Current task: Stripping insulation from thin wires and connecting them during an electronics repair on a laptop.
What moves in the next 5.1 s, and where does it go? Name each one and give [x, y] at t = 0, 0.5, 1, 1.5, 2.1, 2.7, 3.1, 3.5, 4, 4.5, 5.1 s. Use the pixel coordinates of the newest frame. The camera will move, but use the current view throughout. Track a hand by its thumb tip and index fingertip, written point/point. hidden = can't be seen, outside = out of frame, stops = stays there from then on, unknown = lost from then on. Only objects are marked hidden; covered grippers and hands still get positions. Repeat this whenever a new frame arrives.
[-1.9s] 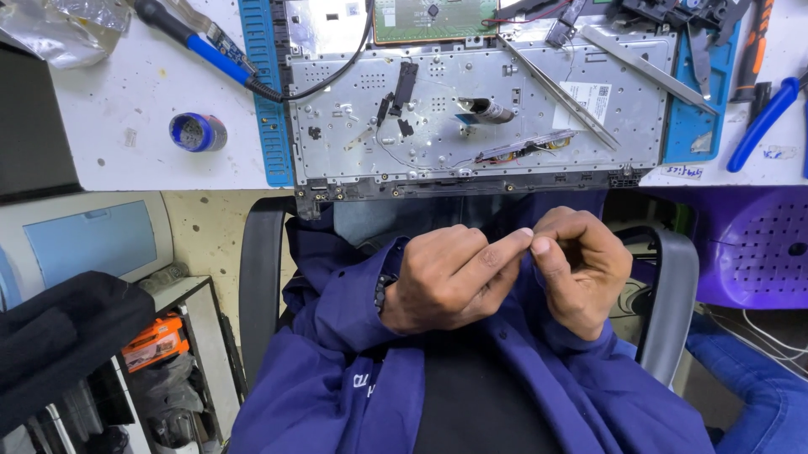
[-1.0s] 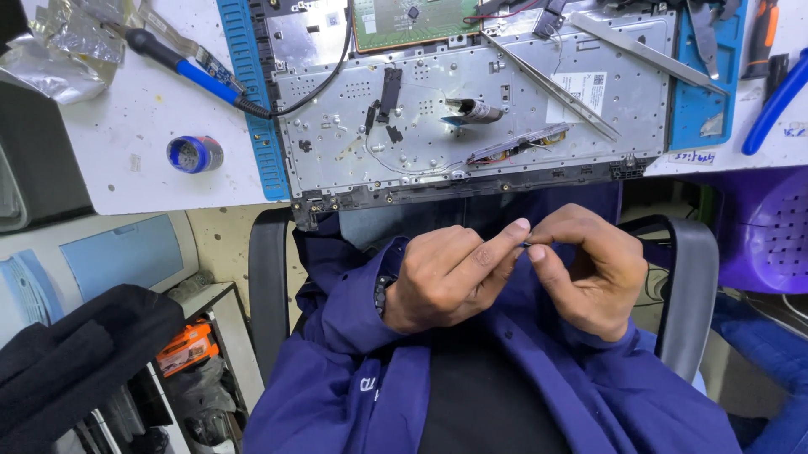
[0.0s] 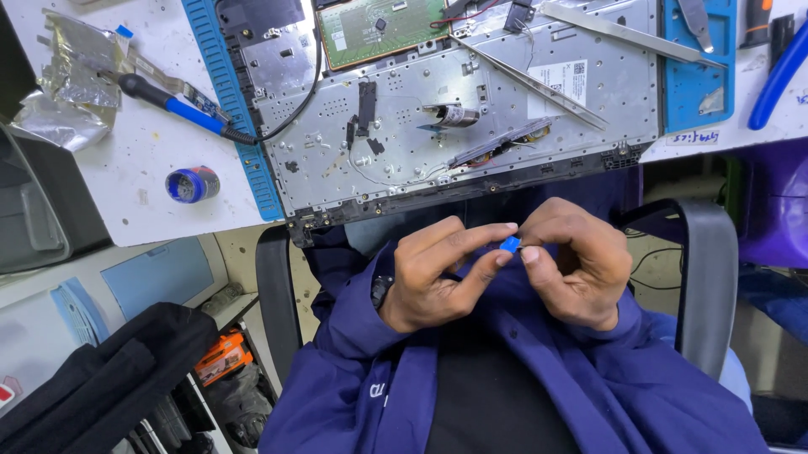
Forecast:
blue tape scrap: [510, 245] [506, 251] [511, 244] [509, 242] [507, 239] [510, 240] [511, 241] [513, 242] [512, 240] [498, 234] [509, 230]
left hand: [508, 250]/[513, 227] [515, 252]/[521, 230] [518, 240]/[518, 227] [506, 231]/[518, 233] [513, 233]/[518, 223] [491, 241]/[522, 231] [486, 246]/[516, 238] [486, 230]/[517, 231] [504, 232]/[516, 227] stops
right hand: [523, 240]/[519, 251] [526, 244]/[522, 258] [522, 233]/[519, 249] [518, 232]/[520, 252] [524, 231]/[522, 248] [519, 230]/[516, 249] [516, 233]/[515, 253] [516, 231]/[517, 248] [518, 234]/[521, 242] [507, 236]/[512, 227] [506, 227]/[516, 227]

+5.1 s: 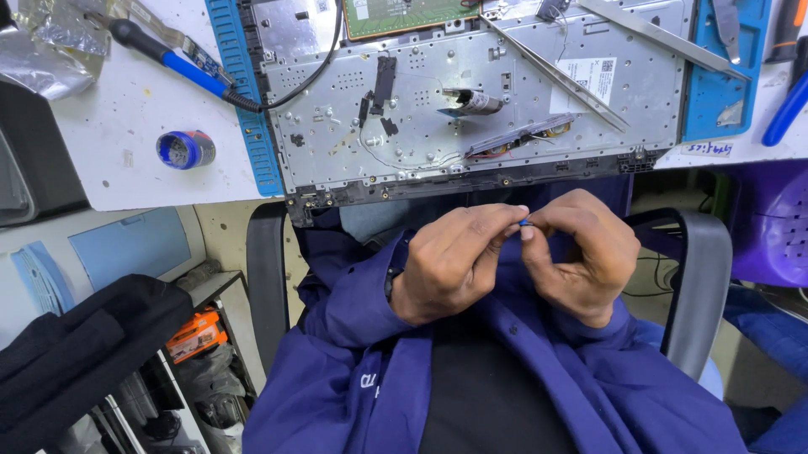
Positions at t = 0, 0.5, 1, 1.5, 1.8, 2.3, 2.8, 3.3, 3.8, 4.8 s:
blue tape scrap: [523, 223] [515, 233] [510, 229] [513, 225] [507, 240] [505, 214] [493, 217] [493, 229] [498, 230] hidden
thin wire bundle: [527, 232] [526, 236] [524, 228] hidden hidden hidden hidden hidden [528, 258] [584, 292]
left hand: [515, 219]/[526, 213] [505, 222]/[519, 216] [502, 214]/[515, 208] [503, 217]/[516, 211] [490, 211]/[510, 221] [498, 211]/[518, 200] [516, 222]/[525, 197] [521, 234]/[532, 222] [525, 245]/[529, 229] [560, 282]/[574, 312]
right hand: [519, 219]/[528, 220] [518, 234]/[522, 237] [519, 234]/[532, 211] [512, 223]/[524, 217] [504, 240]/[512, 234] [514, 223]/[527, 212] [518, 217]/[528, 204] [514, 231]/[519, 221] [532, 245]/[531, 237] [613, 254]/[612, 246]

